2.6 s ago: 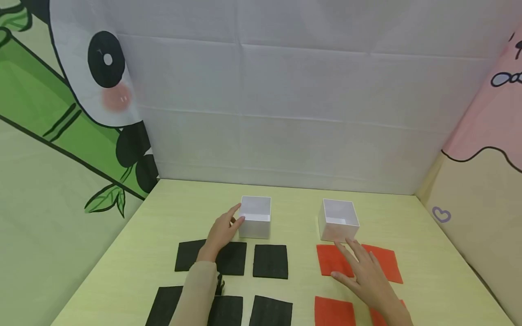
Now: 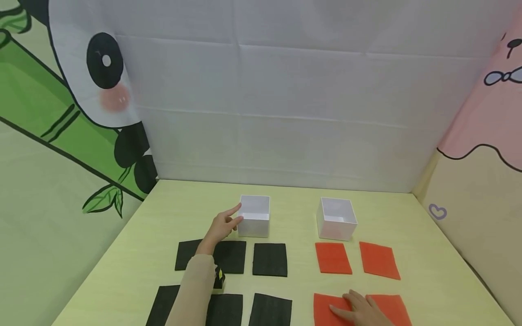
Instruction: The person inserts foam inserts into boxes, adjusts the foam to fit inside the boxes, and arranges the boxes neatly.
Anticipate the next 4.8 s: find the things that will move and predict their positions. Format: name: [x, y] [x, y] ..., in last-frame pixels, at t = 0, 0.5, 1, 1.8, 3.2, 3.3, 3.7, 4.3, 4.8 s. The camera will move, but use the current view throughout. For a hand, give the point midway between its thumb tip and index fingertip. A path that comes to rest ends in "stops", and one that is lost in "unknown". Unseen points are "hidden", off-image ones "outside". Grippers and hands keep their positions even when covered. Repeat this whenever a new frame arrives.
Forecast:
red foam square: [333, 312] [334, 312] [331, 301] [326, 284] [308, 241] [307, 238] [297, 229] [286, 219] [273, 208]
right hand: [322, 321] [329, 299] unknown

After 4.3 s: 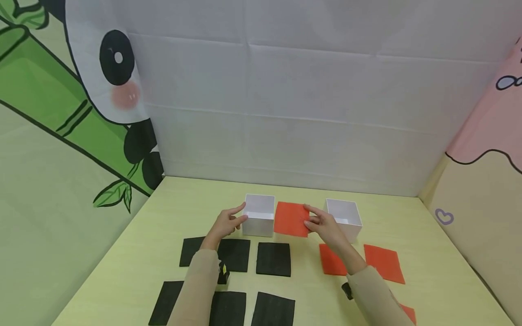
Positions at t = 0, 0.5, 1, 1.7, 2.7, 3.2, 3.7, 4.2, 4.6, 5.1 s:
red foam square: [292, 219] [280, 207] [271, 201] [262, 201] [260, 205] stops
right hand: [296, 213] [284, 202] [275, 196] [266, 195] [263, 199] [263, 202] [262, 205] [259, 205] [251, 202] [240, 209]

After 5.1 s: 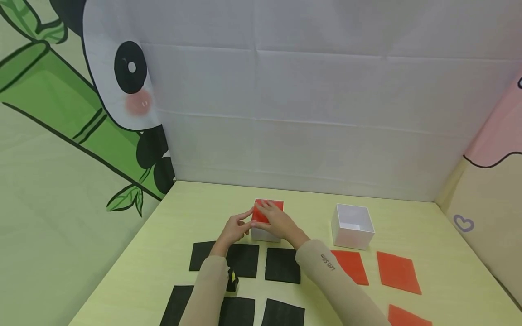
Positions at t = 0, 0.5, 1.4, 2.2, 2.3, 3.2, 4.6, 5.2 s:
right hand: [247, 214] [247, 217] [248, 218] [247, 225] [247, 225] [256, 219] [279, 230] [287, 237]

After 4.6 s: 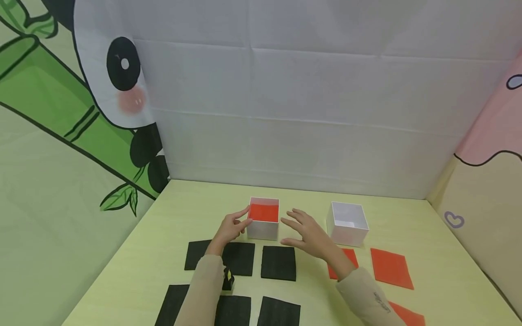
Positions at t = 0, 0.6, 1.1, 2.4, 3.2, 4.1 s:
right hand: [274, 230] [282, 237] [293, 245] [319, 270] [341, 286] [358, 304]

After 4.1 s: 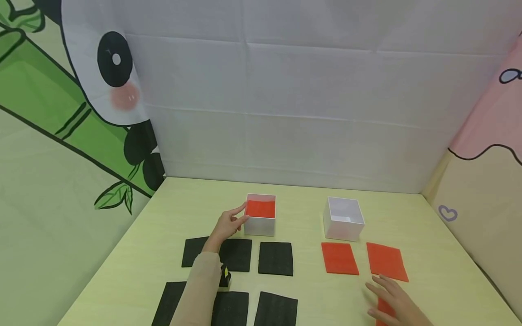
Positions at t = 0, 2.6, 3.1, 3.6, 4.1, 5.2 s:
red foam square: [387, 312] [387, 312] [389, 307] [390, 303] [391, 300] [366, 279]

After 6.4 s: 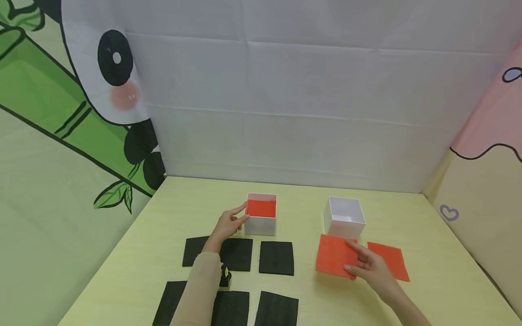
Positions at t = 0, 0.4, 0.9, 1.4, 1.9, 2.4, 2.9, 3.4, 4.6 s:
red foam square: [338, 256] [329, 251] [318, 239] [306, 225] [294, 208] [283, 202] [274, 198] [266, 198] [261, 203]
right hand: [336, 252] [327, 246] [317, 234] [305, 221] [295, 205] [283, 198] [272, 194] [264, 193] [261, 198]

